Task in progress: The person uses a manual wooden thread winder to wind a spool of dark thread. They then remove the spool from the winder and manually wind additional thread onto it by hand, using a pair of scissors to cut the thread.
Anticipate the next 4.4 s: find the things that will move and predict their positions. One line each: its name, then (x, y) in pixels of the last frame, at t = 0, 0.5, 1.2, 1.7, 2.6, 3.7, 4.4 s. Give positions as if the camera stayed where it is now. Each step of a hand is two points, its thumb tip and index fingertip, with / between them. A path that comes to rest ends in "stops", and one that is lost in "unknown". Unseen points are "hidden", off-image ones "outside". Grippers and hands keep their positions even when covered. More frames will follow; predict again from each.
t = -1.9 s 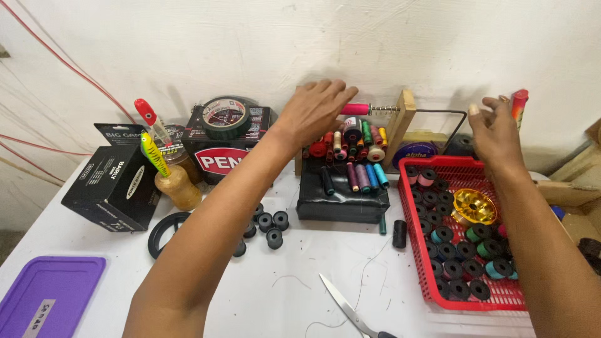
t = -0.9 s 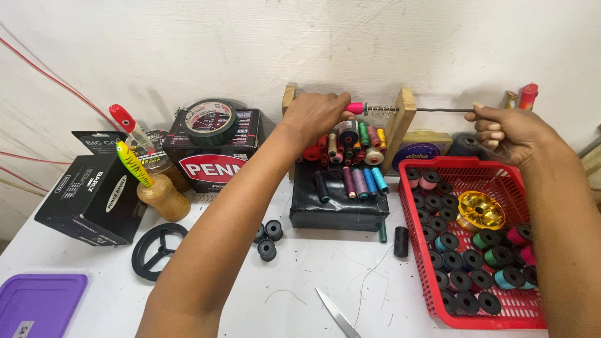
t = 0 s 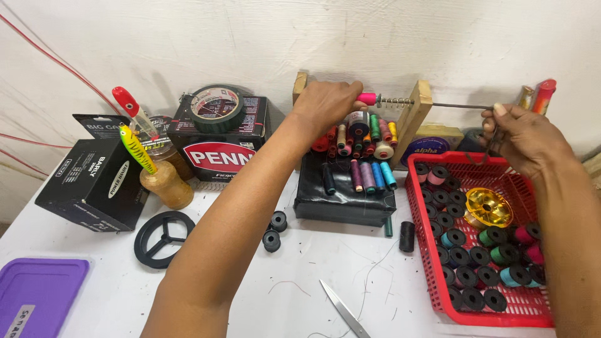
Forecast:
bright pink thread spool: (365, 99) (366, 98) (366, 97) (366, 98) (364, 97) (363, 93) (363, 124)
bent metal crank rod: (448, 105) (449, 105) (452, 106) (459, 105) (482, 108) (503, 118) (498, 118)
left hand: (366, 107)/(349, 93) (365, 107)/(349, 93) (366, 106)/(349, 92) (365, 108)/(349, 93) (366, 105)/(347, 94) (357, 102)/(346, 87) (368, 137)/(347, 133)
right hand: (493, 107)/(486, 113) (494, 108)/(486, 113) (501, 108)/(493, 117) (514, 108)/(507, 115) (562, 113)/(549, 118) (577, 124)/(565, 134) unknown

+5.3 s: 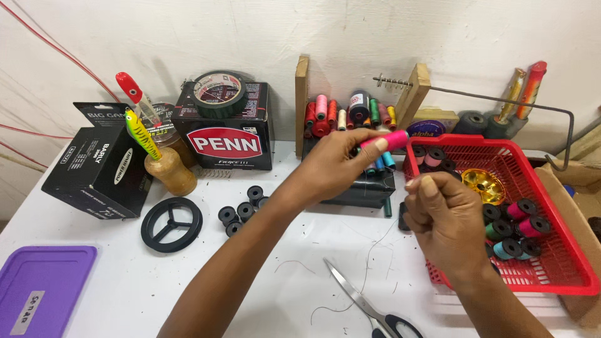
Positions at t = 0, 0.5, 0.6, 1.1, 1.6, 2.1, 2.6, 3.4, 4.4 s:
bright pink thread spool: (389, 142) (405, 193) (405, 195) (386, 178) (366, 162) (361, 206) (354, 175) (355, 172) (388, 104)
left hand: (386, 142)/(392, 137) (397, 196)/(394, 183) (399, 209)/(391, 187) (377, 182)/(363, 168) (350, 153)/(345, 160) (355, 178)/(347, 183) (347, 166)/(338, 168) (343, 154)/(342, 161) (314, 142)/(316, 147)
right hand: (424, 181)/(406, 186) (454, 179)/(435, 185) (458, 175)/(440, 181) (437, 221)/(418, 227) (371, 212)/(359, 222) (373, 186)/(368, 203) (357, 194)/(348, 195) (363, 184)/(365, 164) (379, 145)/(381, 135)

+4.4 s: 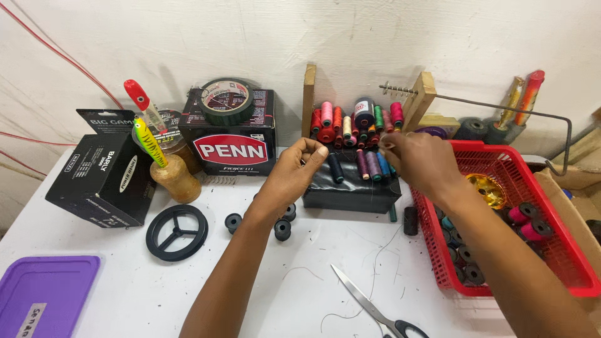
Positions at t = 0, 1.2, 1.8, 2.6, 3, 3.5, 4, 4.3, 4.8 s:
dark navy thread spool: (335, 168) (328, 153) (365, 133) (437, 78) (388, 147) (381, 149) (353, 108) (359, 89) (363, 90)
bent metal crank rod: (495, 107) (495, 107) (495, 107) (495, 107) (495, 107) (495, 107) (495, 107) (495, 107) (514, 97)
left hand: (323, 148)/(324, 152) (317, 147)/(316, 148) (345, 163)/(347, 167) (338, 235)/(327, 220) (374, 177)/(365, 150) (371, 164)/(363, 142) (337, 113)/(339, 106) (343, 93)/(346, 92) (347, 89)/(351, 91)
right hand: (386, 151)/(387, 141) (332, 164)/(340, 160) (372, 150)/(372, 138) (432, 92)/(447, 85) (382, 147)/(393, 139) (363, 154)/(362, 149) (490, 85)/(482, 87) (506, 106)/(490, 119) (500, 97)/(486, 103)

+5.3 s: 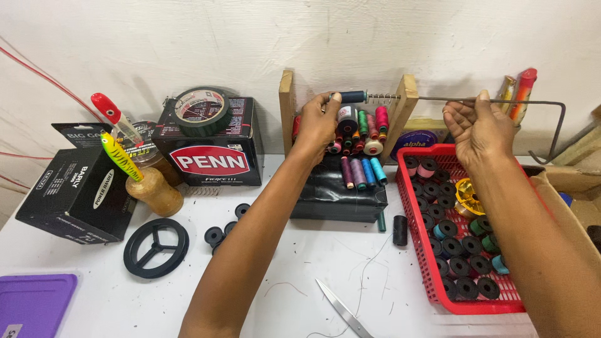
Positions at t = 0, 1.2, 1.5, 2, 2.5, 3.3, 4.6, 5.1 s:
bent metal crank rod: (474, 100) (432, 100) (434, 102) (434, 102) (434, 102) (440, 100) (439, 103) (445, 104)
small metal coil spring: hidden hidden hidden (325, 172) hidden hidden hidden (344, 148)
left hand: (336, 94)/(340, 94) (343, 89)/(343, 96) (296, 93)/(324, 96) (294, 150)/(324, 111) (331, 152)/(337, 149) (319, 94)/(317, 91) (288, 90)/(307, 92) (310, 119)/(337, 79)
right hand: (484, 91)/(469, 100) (446, 91)/(432, 103) (453, 101)/(445, 120) (330, 161)/(327, 159) (336, 152)/(335, 152) (507, 91)/(527, 87) (518, 94)/(516, 100) (341, 157)/(335, 138)

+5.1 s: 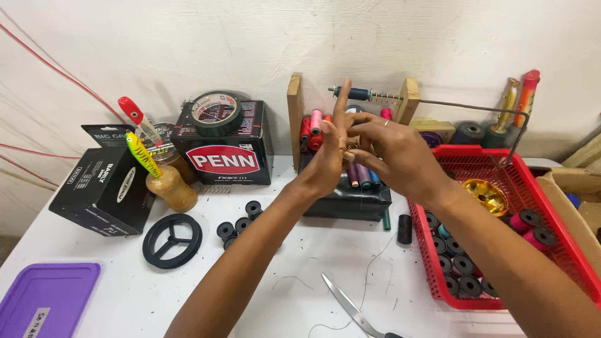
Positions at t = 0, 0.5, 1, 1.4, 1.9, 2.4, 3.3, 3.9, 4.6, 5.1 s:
small metal coil spring: (351, 146) (350, 142) (331, 81) (325, 92) (326, 92) (330, 100) (319, 101) (320, 99) (319, 101) (327, 100)
left hand: (319, 118)/(345, 82) (359, 143)/(366, 99) (329, 90)/(339, 69) (319, 95)/(329, 85) (318, 98)/(324, 96) (319, 102)/(324, 102) (319, 101)/(333, 96) (321, 101)/(335, 94) (323, 104)/(334, 96) (325, 108)/(333, 97)
right hand: (348, 154)/(343, 136) (354, 143)/(358, 135) (470, 100)/(479, 91) (519, 100)/(523, 106) (520, 105)/(516, 118) (513, 94)/(513, 101) (488, 94)/(490, 103) (487, 98)/(489, 110) (487, 99)/(490, 110) (478, 98)/(477, 108)

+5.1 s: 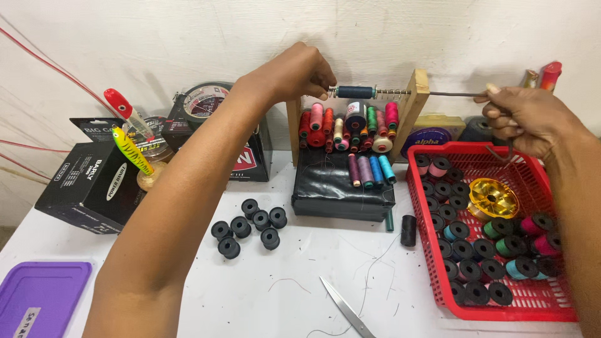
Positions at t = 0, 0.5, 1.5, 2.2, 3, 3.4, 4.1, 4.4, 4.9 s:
bent metal crank rod: (449, 94) (448, 93) (442, 94) (433, 94) stops
small black plastic bobbin: (228, 248) (228, 248) (228, 248) (228, 248) (230, 248) (226, 250) (342, 273) stops
left hand: (323, 100)/(332, 88) (316, 56)/(315, 64) (316, 62)/(315, 63) (282, 86)/(282, 81) (237, 258)/(235, 231) (217, 255)/(228, 241) (340, 289)/(329, 255) (345, 282)/(337, 251) (344, 282)/(337, 250)
right hand: (488, 90)/(486, 100) (522, 122)/(516, 107) (541, 66)/(505, 96) (445, 163)/(452, 142) (377, 320)/(374, 295) (369, 323)/(363, 293) (359, 268)/(348, 247) (355, 266)/(345, 252) (356, 275)/(345, 251)

